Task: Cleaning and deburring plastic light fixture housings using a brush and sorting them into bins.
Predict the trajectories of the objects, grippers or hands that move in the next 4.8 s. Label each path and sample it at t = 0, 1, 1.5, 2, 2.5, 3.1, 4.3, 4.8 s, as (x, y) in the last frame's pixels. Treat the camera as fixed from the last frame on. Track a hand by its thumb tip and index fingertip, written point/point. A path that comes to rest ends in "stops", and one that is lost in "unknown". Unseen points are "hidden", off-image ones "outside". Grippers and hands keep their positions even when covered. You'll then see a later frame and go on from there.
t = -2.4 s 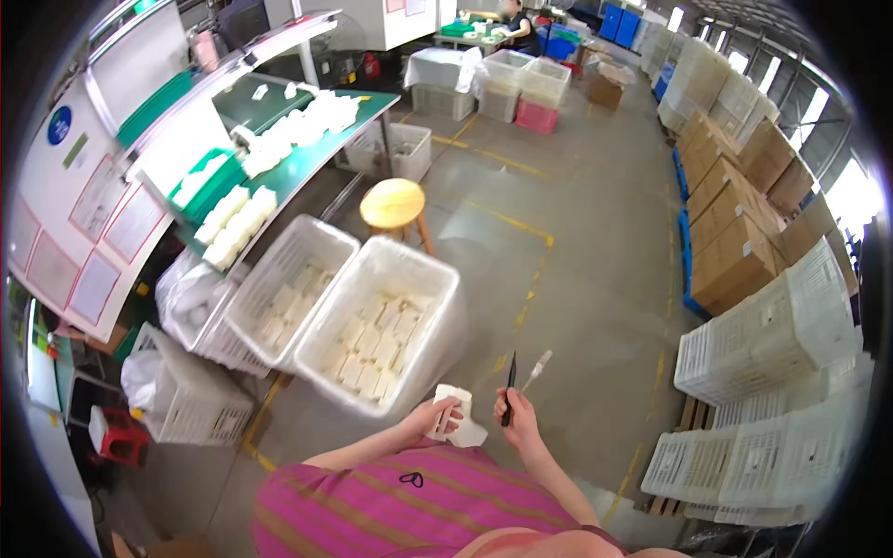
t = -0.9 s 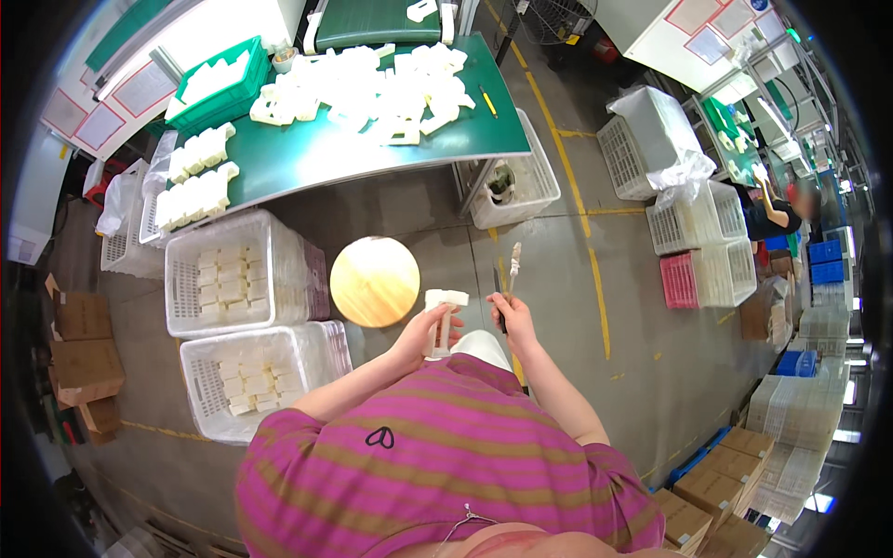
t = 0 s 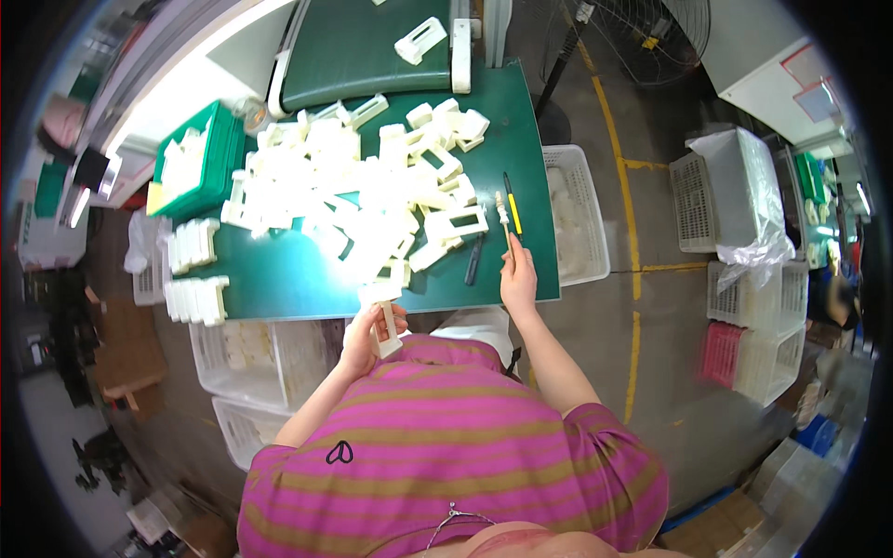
black deburring knife: (474, 259) (513, 299) (458, 293) (391, 298) (385, 304) hidden (348, 275) (348, 275)
wooden brush with white wrapped tip: (507, 234) (524, 241) (486, 238) (486, 238) (486, 238) (486, 238) (486, 238) (524, 218)
white plastic housing: (382, 318) (319, 286) (324, 289) (355, 322) (354, 320) (336, 300) (320, 310) (324, 310)
left hand: (374, 305)/(395, 301) (298, 273)/(326, 263) (305, 276)/(331, 266) (343, 313)/(367, 301) (342, 331)/(353, 303) (321, 288)/(344, 282) (304, 298)/(328, 292) (306, 297)/(331, 291)
right hand: (509, 259)/(511, 239) (505, 292)/(519, 271) (459, 290)/(460, 257) (363, 315)/(366, 301) (360, 315)/(359, 316) (533, 234)/(544, 231) (374, 289)/(367, 277) (524, 239)/(522, 223)

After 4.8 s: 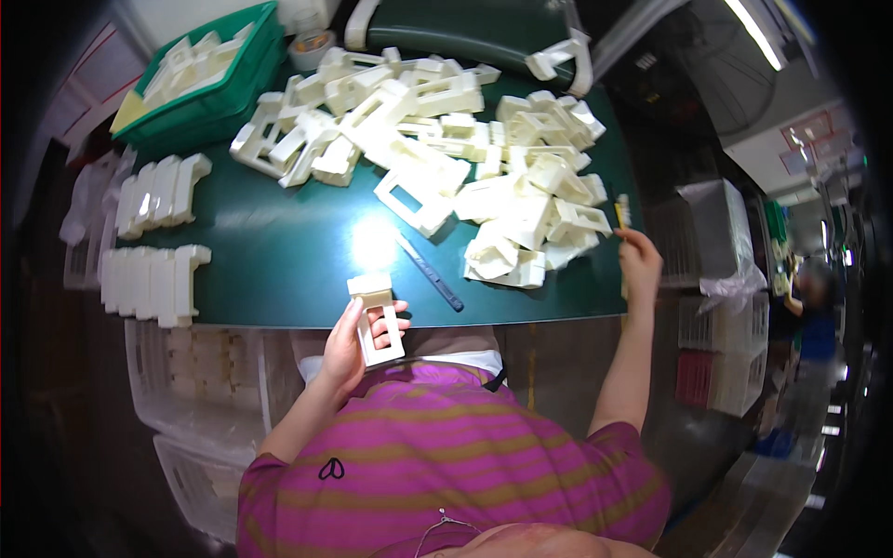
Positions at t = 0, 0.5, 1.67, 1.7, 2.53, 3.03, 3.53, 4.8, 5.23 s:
black deburring knife: (430, 272) (430, 272) (479, 335) (486, 336) (523, 340) (615, 240) (524, 75) (563, 264) (547, 295)
wooden brush with white wrapped tip: (624, 230) (459, 313) (516, 346) (522, 347) (526, 328) hidden hidden (544, 251) (530, 284)
white plastic housing: (377, 319) (363, 310) (448, 357) (454, 359) (449, 339) (376, 311) (338, 261) (265, 226) (191, 189)
white plastic housing: (554, 59) (554, 59) (554, 59) (554, 59) (554, 59) (554, 59) (521, 96) (474, 288) (464, 322)
left hand: (354, 297)/(387, 293) (344, 290)/(380, 283) (441, 344)/(451, 326) (446, 347)/(456, 328) (445, 343)/(436, 319) (344, 293)/(381, 276) (317, 254)/(352, 234) (277, 257)/(286, 236) (254, 215)/(241, 184)
right hand: (626, 249)/(623, 235) (440, 277)/(446, 260) (490, 354)/(490, 331) (496, 356)/(496, 333) (533, 331)/(514, 341) (624, 241)/(581, 217) (510, 83)/(523, 72) (518, 268)/(527, 258) (501, 301)/(513, 288)

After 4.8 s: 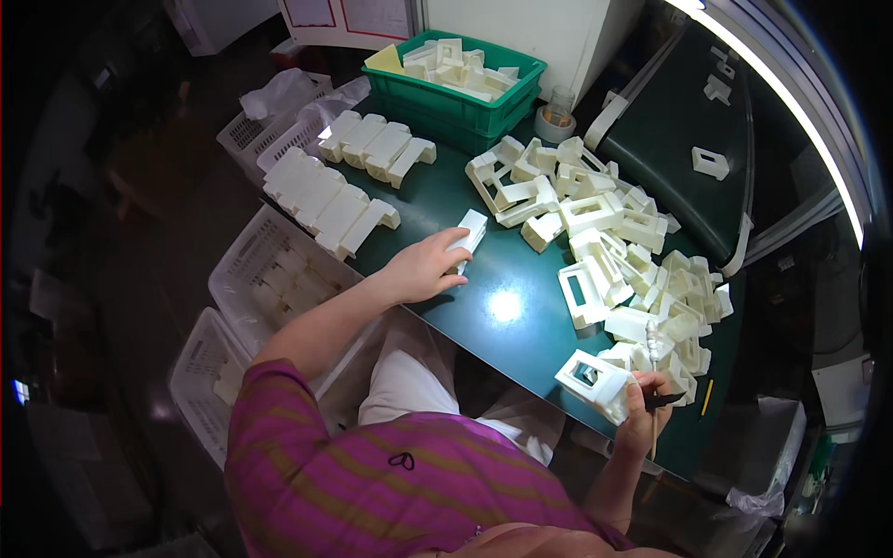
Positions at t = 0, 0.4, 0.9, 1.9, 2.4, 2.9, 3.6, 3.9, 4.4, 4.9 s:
black deburring knife: (660, 400) (637, 419) (583, 415) (544, 409) (556, 431) (568, 454) (561, 456) (584, 422) (559, 420) (571, 420)
wooden brush with white wrapped tip: (654, 384) (632, 403) (588, 424) (566, 433) (590, 444) (572, 448) (563, 443) (579, 409) (570, 412) (570, 411)
white plastic housing: (467, 239) (421, 164) stops
white plastic housing: (596, 384) (574, 402) (508, 386) (509, 414) (517, 411) (515, 401) (519, 393) (519, 402) (509, 395) (465, 243)
left hand: (455, 267)/(473, 258) (455, 223)/(462, 193) (514, 377)/(530, 370) (510, 400)/(527, 398) (515, 409)/(531, 395) (510, 415)/(516, 385) (511, 412)/(517, 376) (506, 418)/(522, 383) (502, 423)/(511, 374) (464, 252)/(458, 223)
right hand: (631, 387)/(640, 383) (606, 404)/(619, 399) (567, 411)/(572, 393) (545, 429)/(551, 408) (578, 441)/(579, 419) (591, 432)/(564, 439) (592, 437)/(562, 442) (611, 400)/(588, 418) (574, 396)/(554, 414) (590, 395)/(568, 412)

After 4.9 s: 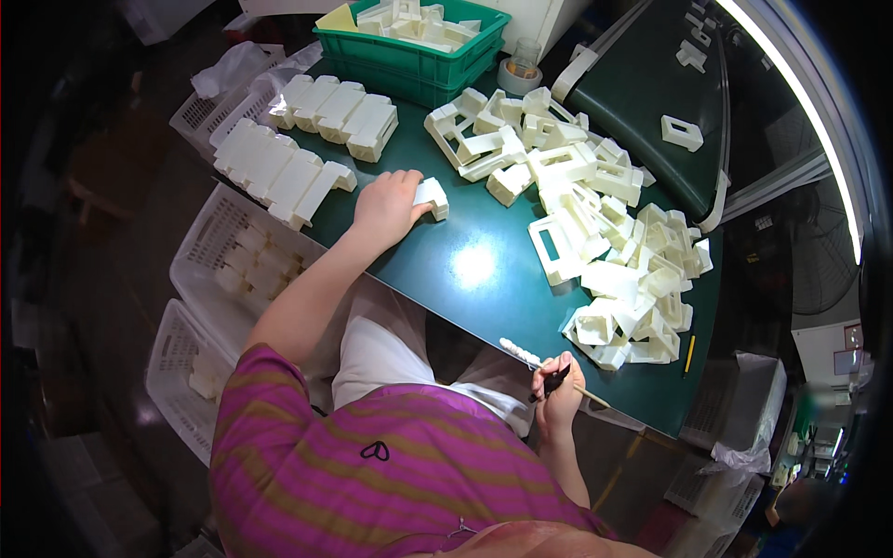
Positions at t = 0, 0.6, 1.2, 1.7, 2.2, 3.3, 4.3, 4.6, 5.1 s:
black deburring knife: (554, 381) (543, 386) (606, 371) (662, 218) (675, 137) (525, 364) (542, 376) (547, 429) (558, 425)
wooden brush with white wrapped tip: (551, 371) (545, 377) (605, 361) (697, 120) hidden (545, 384) (561, 397) (551, 426) (551, 413)
white plastic housing: (427, 199) (408, 138) (402, 128) stops
white plastic housing: (449, 126) (449, 126) (488, 123) (445, 149) (463, 178) (494, 369) (502, 383) (498, 365) (498, 367)
white plastic housing: (681, 133) (681, 133) (681, 133) (673, 136) (669, 143) (502, 252) stops
left hand: (427, 209)/(419, 179) (405, 154)/(403, 123) (473, 136)/(471, 111) (431, 129)/(439, 131) (435, 159)/(455, 156) (489, 352)/(507, 348) (491, 396)/(508, 364) (493, 386)/(499, 346) (488, 391)/(498, 347)
right hand: (571, 354)/(550, 372) (558, 357)/(538, 375) (623, 338)/(598, 359) (679, 127)/(689, 120) (668, 139)/(679, 135) (527, 383)/(536, 355) (544, 392)/(551, 372) (580, 423)/(539, 407) (590, 402)/(555, 414)

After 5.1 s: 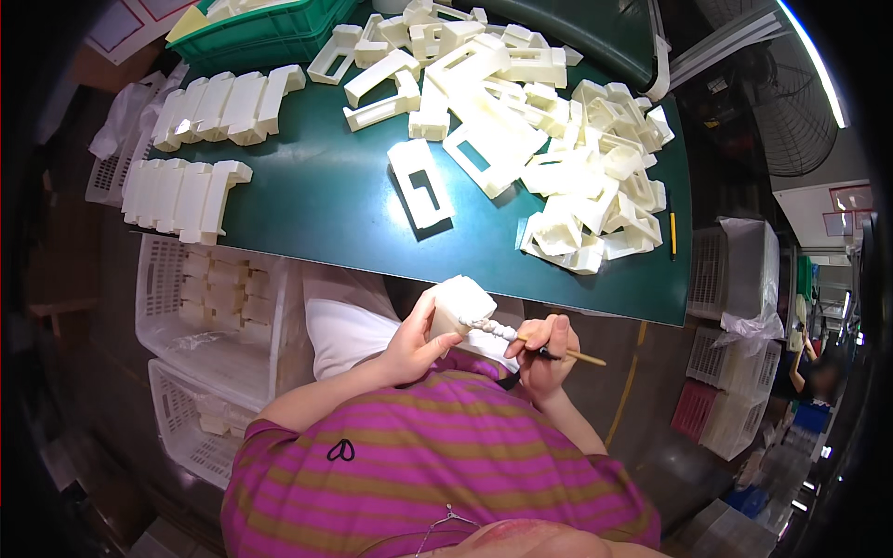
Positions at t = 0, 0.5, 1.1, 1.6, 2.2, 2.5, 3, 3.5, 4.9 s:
black deburring knife: (544, 353) (546, 328) (520, 300) (503, 291) (482, 297) (481, 305) (479, 309) (497, 319) (457, 311)
wooden brush with white wrapped tip: (533, 342) (524, 323) (514, 286) (492, 281) (472, 287) (470, 293) (470, 300) (489, 311) (480, 312)
white plastic housing: (458, 308) (448, 322) (313, 192) (296, 166) (250, 202) (251, 190) (235, 187) (235, 198) (235, 198)
white plastic housing: (420, 183) (420, 183) (420, 183) (420, 183) (420, 183) (420, 183) (420, 183) (415, 185) (420, 335)
left hand: (458, 336)/(454, 285) (442, 341)/(447, 298) (315, 215)/(303, 178) (324, 211)/(314, 200) (259, 246)/(262, 225) (257, 229)/(259, 211) (259, 225)/(257, 197) (434, 183)/(393, 136) (411, 315)/(431, 297)
right hand: (573, 319)/(538, 341) (555, 284)/(544, 323) (538, 257)/(525, 282) (511, 247)/(497, 277) (484, 257)/(473, 285) (480, 266)/(471, 293) (479, 273)/(465, 300) (500, 284)/(485, 311) (463, 319)/(460, 302)

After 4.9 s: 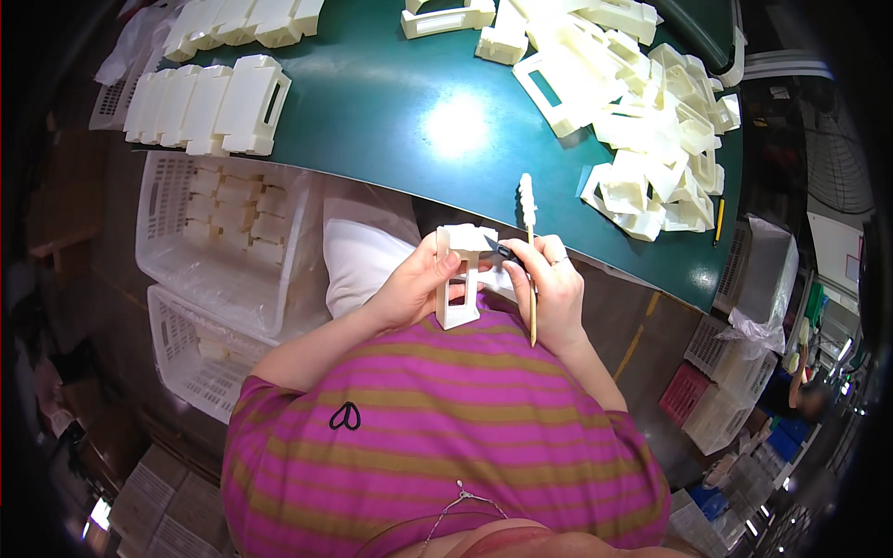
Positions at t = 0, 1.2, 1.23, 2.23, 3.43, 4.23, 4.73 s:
black deburring knife: (505, 252) (551, 309) (544, 311) (602, 270) (564, 262) (531, 259) (549, 243)
wooden brush with white wrapped tip: (530, 258) (540, 276) (530, 271) (563, 238) (540, 241) (498, 241) (519, 227)
white plastic housing: (459, 273) (452, 221) (452, 222) (458, 238) (412, 206) (366, 93) (301, 77)
left hand: (455, 250)/(475, 232) (450, 236)/(434, 184) (453, 240)/(440, 187) (449, 256)/(455, 201) (382, 173)/(414, 161) (361, 113)/(346, 70) (345, 104)/(313, 55)
right hand: (509, 263)/(511, 244) (590, 262)/(552, 293) (577, 266)/(544, 295) (602, 222)/(575, 269) (580, 222)/(551, 271) (535, 205)/(544, 261) (546, 205)/(549, 246)

